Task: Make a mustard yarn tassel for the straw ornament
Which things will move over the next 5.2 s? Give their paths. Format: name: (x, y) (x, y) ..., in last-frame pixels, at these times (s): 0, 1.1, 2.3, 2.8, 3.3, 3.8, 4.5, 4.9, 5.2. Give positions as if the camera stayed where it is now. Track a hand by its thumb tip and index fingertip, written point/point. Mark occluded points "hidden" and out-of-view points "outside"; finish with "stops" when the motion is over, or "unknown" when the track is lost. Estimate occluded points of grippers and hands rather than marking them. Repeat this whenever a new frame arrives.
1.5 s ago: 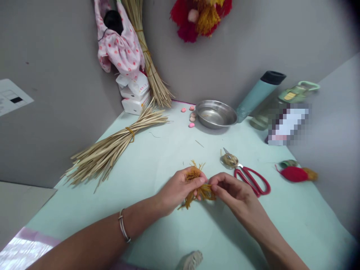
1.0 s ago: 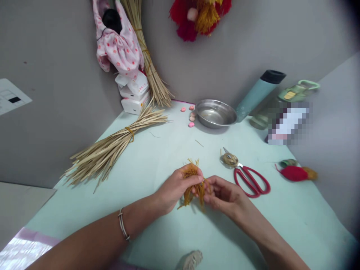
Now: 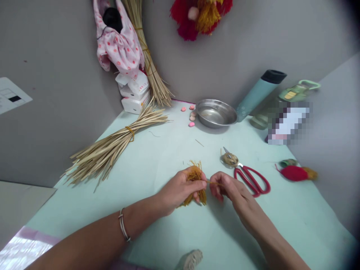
left hand: (209, 184)/(206, 182) (208, 182)/(204, 184) (208, 177)/(202, 185) (206, 175)/(202, 185) (207, 175)/(202, 183) (207, 178)/(205, 185) (208, 180)/(205, 185) (212, 185)/(206, 186) (206, 177)/(203, 181)
right hand: (218, 176)/(216, 193) (207, 185)/(211, 190) (219, 187)/(204, 181) (219, 187)/(206, 181) (225, 174)/(220, 171) (212, 179)/(212, 186) (209, 185)/(210, 191) stops

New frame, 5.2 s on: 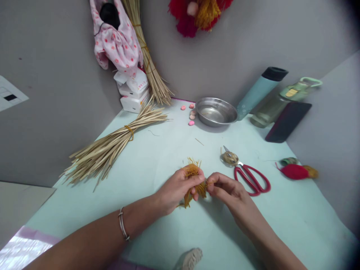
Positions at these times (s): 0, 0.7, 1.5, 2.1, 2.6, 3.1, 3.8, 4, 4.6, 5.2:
left hand: (206, 176)/(203, 180) (204, 173)/(200, 179) (204, 175)/(204, 181) (210, 178)/(208, 186) (209, 180)/(207, 182) (206, 176)/(206, 180) (207, 177)/(206, 180) (207, 178)/(206, 180) (205, 178)/(207, 178) (211, 184)/(206, 180)
right hand: (207, 185)/(209, 192) (213, 180)/(216, 185) (216, 175)/(214, 174) (221, 180)/(220, 188) (217, 186)/(210, 182) (212, 184)/(207, 176) (210, 182)/(207, 184) (212, 177)/(210, 183) (215, 183)/(217, 190) (212, 180)/(211, 183)

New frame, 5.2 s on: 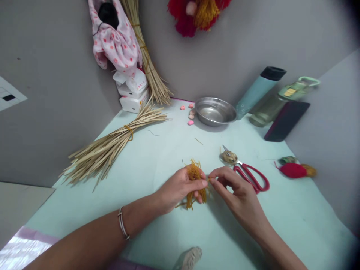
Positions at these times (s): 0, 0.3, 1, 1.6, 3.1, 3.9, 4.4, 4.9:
right hand: (211, 179)/(210, 182) (214, 182)/(215, 188) (214, 181)/(214, 186) (215, 180)/(215, 184) (210, 180)/(207, 186) (211, 180)/(210, 187) (212, 177)/(207, 186) (211, 178)/(212, 182)

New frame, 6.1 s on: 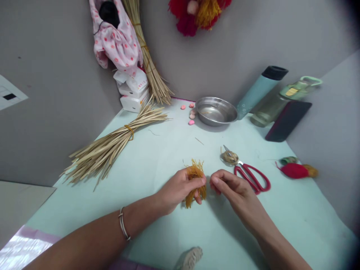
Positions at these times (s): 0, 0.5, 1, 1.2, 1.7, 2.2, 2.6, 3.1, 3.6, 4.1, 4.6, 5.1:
mustard yarn tassel: (195, 183) (197, 184) (197, 189) (197, 187) (202, 190) (198, 181) (196, 178) (198, 180) (200, 187) (194, 183) (195, 184) (192, 181)
left hand: (208, 180)/(206, 183) (212, 184)/(206, 184) (211, 184)/(205, 186) (214, 183)/(206, 187) (220, 186)/(207, 188) (213, 182)/(203, 183) (211, 176)/(203, 179) (214, 174)/(206, 181) (218, 180)/(210, 185) (210, 176)/(209, 184) (211, 180)/(206, 181) (204, 173)/(203, 179)
right hand: (212, 177)/(213, 189) (209, 182)/(210, 188) (204, 187)/(209, 191) (207, 188)/(213, 192) (259, 155)/(250, 149) (294, 113)/(301, 110) (248, 146)/(242, 148) (212, 171)/(212, 184) (210, 174)/(212, 189) (210, 177)/(206, 179) (208, 175)/(208, 173) (207, 174)/(207, 170)

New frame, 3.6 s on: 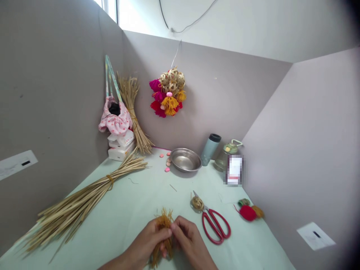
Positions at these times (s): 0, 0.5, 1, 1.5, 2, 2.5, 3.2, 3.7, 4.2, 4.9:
mustard yarn tassel: (164, 236) (161, 233) (161, 234) (160, 232) (161, 233) (161, 233) (159, 231) (159, 230) stops
left hand: (176, 226)/(174, 233) (172, 224)/(173, 233) (173, 227)/(171, 230) (169, 221)/(169, 229) (170, 224)/(170, 228) (168, 230)/(168, 229) (167, 224)/(169, 228) (168, 221)/(168, 224) stops
right hand: (171, 221)/(175, 238) (172, 224)/(171, 228) (172, 223)/(174, 221) (171, 222)/(174, 218) (170, 223)/(173, 220) (168, 225)/(170, 221) (167, 225)/(172, 221) (169, 224)/(170, 220) (172, 227)/(170, 224) (180, 226)/(176, 214)

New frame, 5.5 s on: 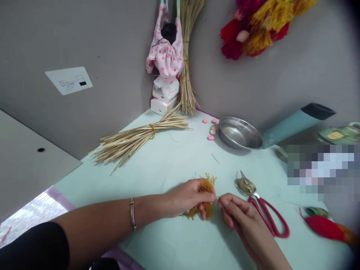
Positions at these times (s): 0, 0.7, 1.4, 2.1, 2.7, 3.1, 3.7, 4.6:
left hand: (219, 198)/(214, 198) (215, 184)/(218, 197) (219, 196)/(215, 195) (223, 199)/(217, 197) (217, 197)/(215, 196) (219, 193)/(214, 192) (218, 200)/(215, 199) (215, 197)/(213, 199)
right hand: (219, 197)/(219, 212) (215, 199)/(216, 204) (221, 199)/(222, 195) (224, 197)/(217, 205) (217, 199)/(217, 199) (215, 200)/(215, 202) (223, 196)/(221, 196) (219, 200)/(220, 194)

